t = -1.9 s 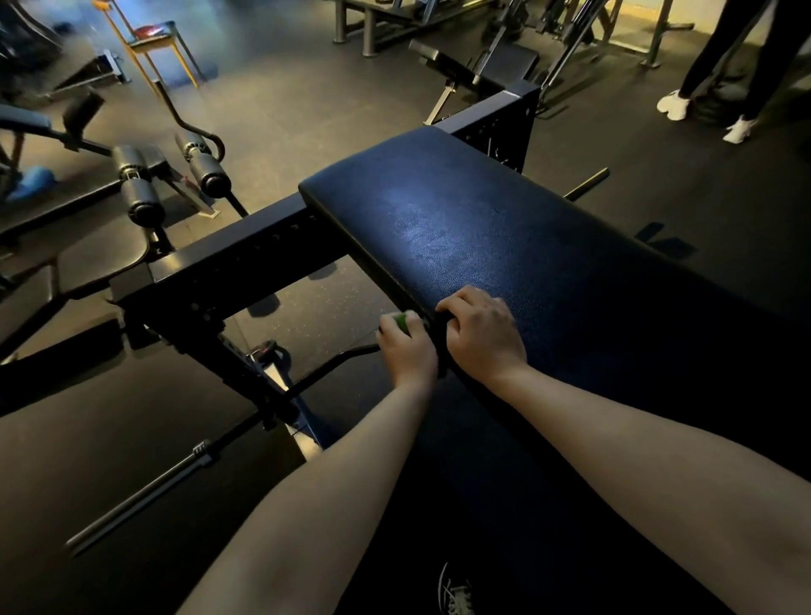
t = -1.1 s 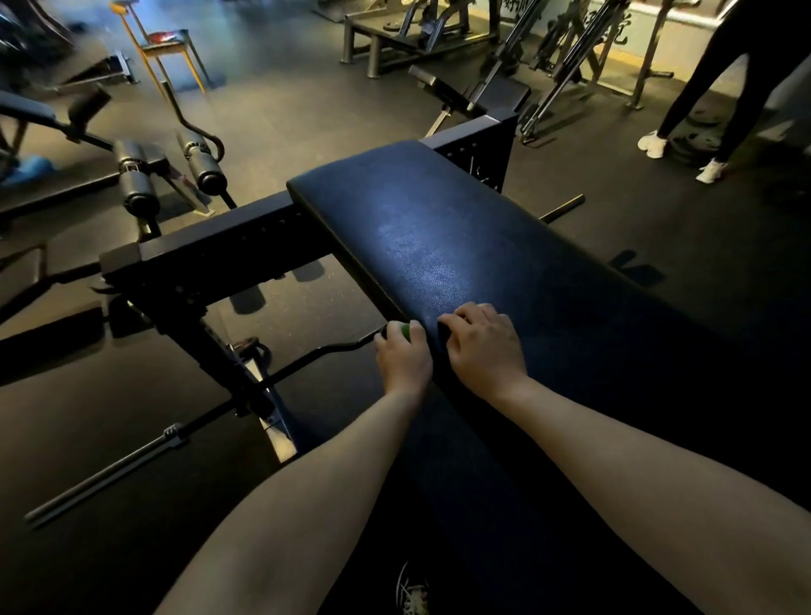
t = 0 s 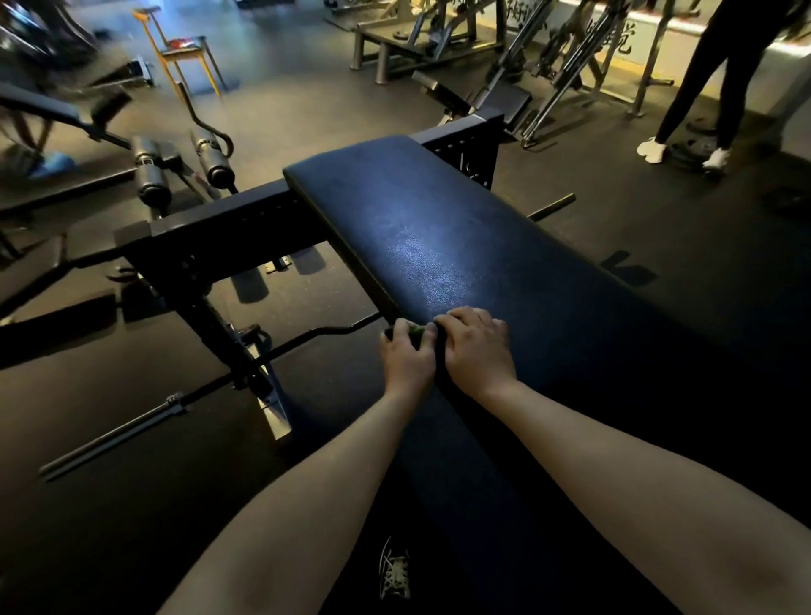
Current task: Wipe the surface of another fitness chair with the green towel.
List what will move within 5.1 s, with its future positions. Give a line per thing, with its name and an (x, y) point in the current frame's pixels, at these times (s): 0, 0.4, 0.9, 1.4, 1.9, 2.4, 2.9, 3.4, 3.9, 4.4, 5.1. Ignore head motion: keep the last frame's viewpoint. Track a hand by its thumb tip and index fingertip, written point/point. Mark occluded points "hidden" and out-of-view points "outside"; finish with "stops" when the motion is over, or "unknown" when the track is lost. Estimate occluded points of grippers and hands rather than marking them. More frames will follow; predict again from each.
green towel: (411, 332) (384, 346) (387, 323) (382, 346) (392, 322) (407, 328) (416, 300) (394, 303) (467, 318) (457, 321) (444, 290)
left hand: (432, 329)/(423, 337) (393, 330)/(394, 342) (399, 311)/(394, 324) (392, 330)/(393, 342) (400, 311)/(394, 323) (429, 328)/(416, 329) (442, 321)/(447, 311) (424, 318)/(419, 294) (479, 330)/(483, 308) (438, 312)/(437, 299) (405, 268)/(413, 268)
right hand: (444, 333)/(436, 327) (453, 347)/(438, 341) (447, 342)/(439, 335) (446, 340)/(436, 333) (446, 343)/(438, 335) (471, 340)/(460, 338) (480, 337)/(472, 308) (490, 337)/(480, 325) (486, 334)/(480, 312) (475, 327)/(462, 301) (493, 284)/(475, 268)

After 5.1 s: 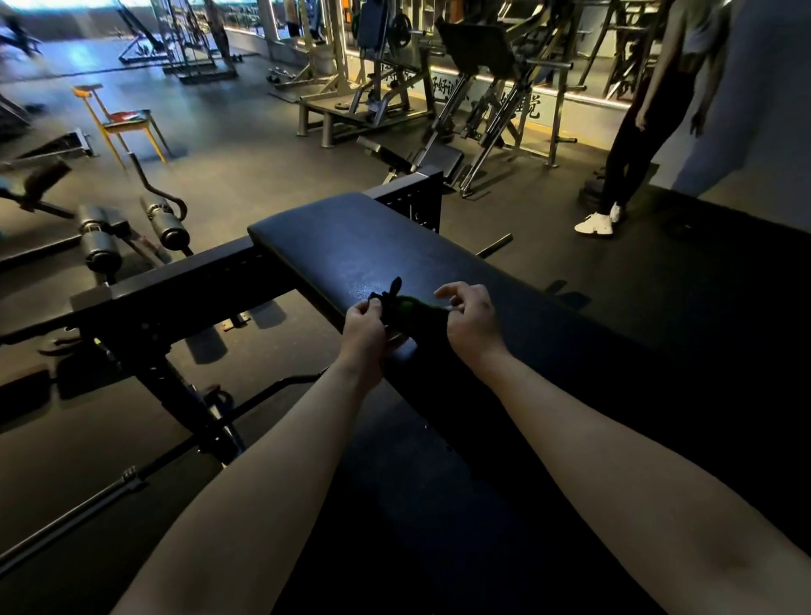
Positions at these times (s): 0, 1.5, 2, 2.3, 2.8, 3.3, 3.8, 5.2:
green towel: (413, 318) (399, 329) (426, 307) (433, 290) (438, 273) (431, 271) (448, 274) (444, 305)
left hand: (378, 302)/(384, 302) (390, 331)/(379, 322) (406, 311)/(399, 306) (407, 294)/(396, 283) (403, 263)/(400, 274) (416, 278)/(405, 265) (419, 290)/(436, 286) (431, 310)/(417, 287)
right hand: (454, 309)/(438, 296) (437, 317)/(415, 307) (449, 285)/(440, 262) (482, 261)/(460, 250) (483, 246)/(461, 238) (478, 255)/(458, 239) (480, 253)/(470, 246) (465, 298)/(456, 285)

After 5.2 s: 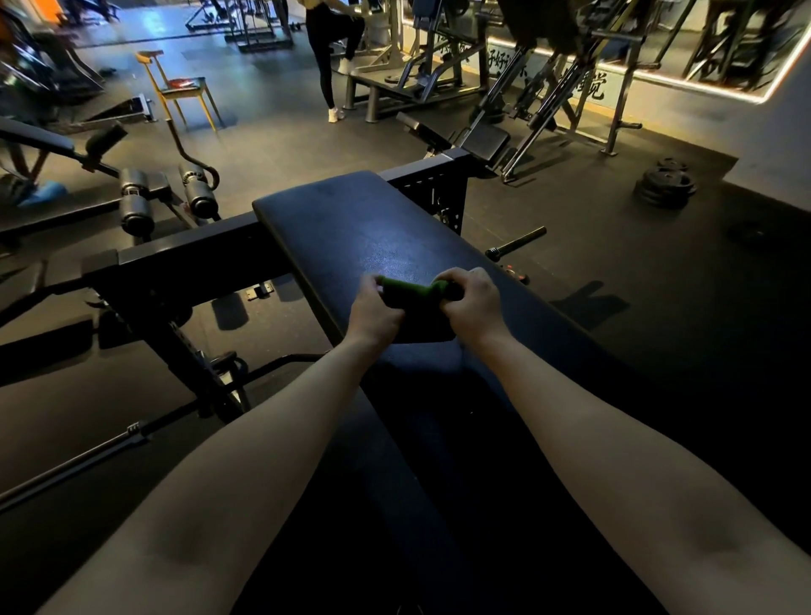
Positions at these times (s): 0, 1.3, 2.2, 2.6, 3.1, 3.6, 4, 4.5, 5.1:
green towel: (418, 306) (453, 326) (422, 327) (430, 330) (410, 340) (511, 294) (480, 297) (477, 270) (544, 299)
left hand: (402, 310)/(391, 283) (397, 375)/(355, 339) (408, 381)/(356, 343) (407, 384)/(357, 344) (405, 355)/(376, 321) (453, 344)/(434, 311) (474, 328)/(458, 296) (478, 326)/(465, 294) (481, 330)/(474, 301)
right hand: (442, 301)/(433, 285) (458, 332)/(453, 312) (430, 333)/(413, 312) (439, 338)/(416, 323) (418, 351)/(400, 340) (518, 297)/(500, 283) (486, 306)/(464, 287) (479, 277)/(468, 258) (553, 305)/(543, 290)

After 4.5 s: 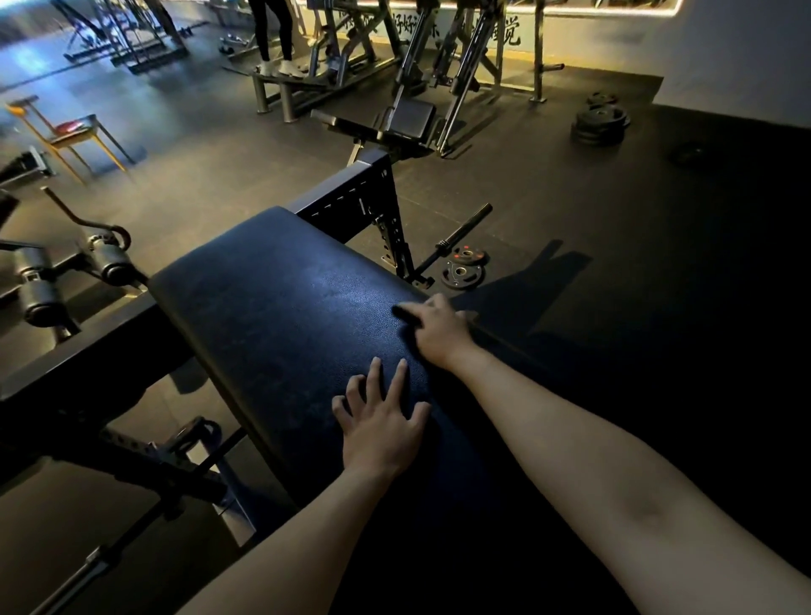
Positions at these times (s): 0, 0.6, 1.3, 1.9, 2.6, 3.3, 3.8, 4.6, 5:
green towel: (411, 317) (491, 338) (527, 353) (528, 361) (512, 342) (520, 360) (477, 374) (499, 380) (442, 404)
left hand: (422, 398)/(400, 358) (426, 403)/(413, 364) (442, 402)/(429, 366) (441, 404)/(429, 368) (444, 403)/(423, 363) (446, 419)/(423, 370) (445, 422)/(418, 381) (438, 442)/(409, 393) (418, 465)/(386, 417)
right hand: (414, 327)/(398, 305) (503, 344)/(489, 324) (543, 358)/(536, 340) (548, 365)/(530, 346) (507, 353)/(492, 328) (535, 365)/(517, 342) (482, 390)/(469, 363) (513, 389)/(512, 379) (461, 403)/(453, 382)

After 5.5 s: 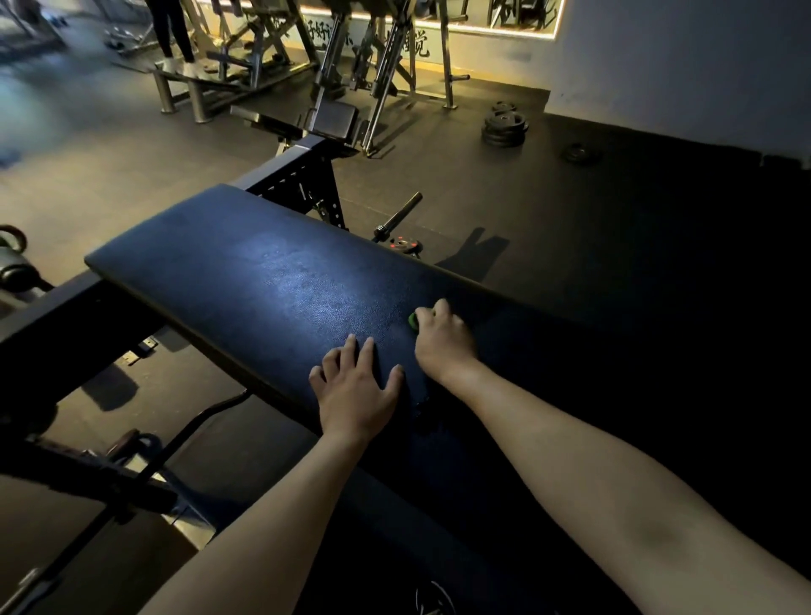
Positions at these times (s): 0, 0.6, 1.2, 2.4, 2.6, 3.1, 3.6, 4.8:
green towel: (416, 321) (452, 303) (419, 287) (351, 387) (343, 405) (352, 404) (365, 323) (345, 343)
left hand: (397, 367)/(367, 339) (398, 371)/(369, 341) (365, 391)/(323, 359) (359, 425)/(296, 395) (360, 431)/(297, 396) (362, 445)/(296, 397) (354, 442)/(299, 399) (357, 436)/(276, 375)
right hand: (427, 326)/(425, 319) (463, 309)/(457, 301) (410, 296)/(411, 279) (368, 396)/(347, 377) (366, 409)/(336, 389) (368, 411)/(347, 393) (383, 326)/(365, 303) (355, 349)/(340, 338)

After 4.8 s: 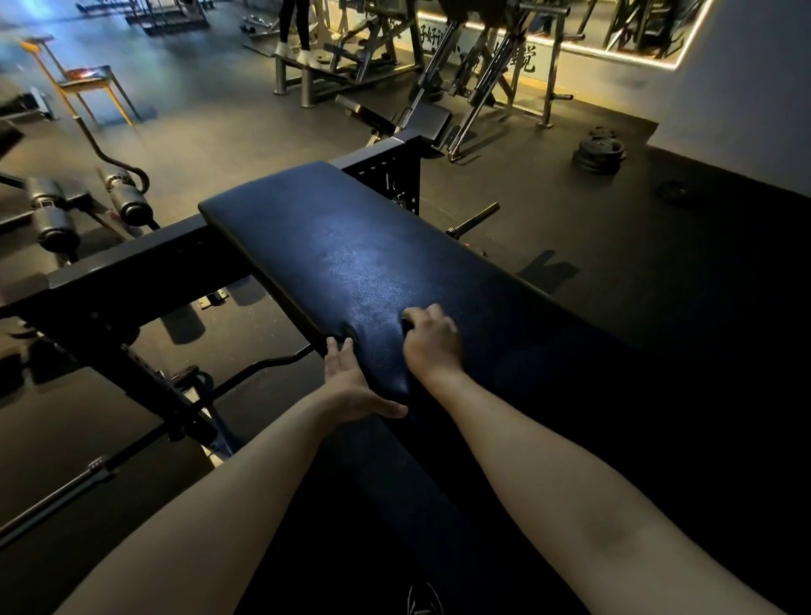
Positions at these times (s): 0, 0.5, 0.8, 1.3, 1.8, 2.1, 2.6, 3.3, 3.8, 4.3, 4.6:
green towel: (409, 323) (408, 320) (355, 383) (337, 397) (347, 374) (371, 418) (358, 379) (352, 394) (410, 415) (432, 465) (390, 399)
left hand: (404, 411)/(341, 338) (403, 413)/(343, 365) (369, 411)/(346, 378) (332, 400)/(316, 384) (355, 374)/(351, 372) (379, 415)/(378, 412) (367, 379)/(358, 377) (362, 390)/(355, 389) (411, 417)/(402, 412) (430, 470)/(428, 463) (395, 399)/(384, 402)
right hand: (418, 331)/(406, 318) (422, 323)/(407, 307) (363, 378)/(347, 373) (375, 406)/(364, 369) (390, 398)/(382, 379) (399, 398)/(384, 384) (412, 412)/(407, 399) (459, 451)/(445, 423) (466, 439)/(445, 426) (479, 470)/(460, 458) (475, 461)/(459, 457)

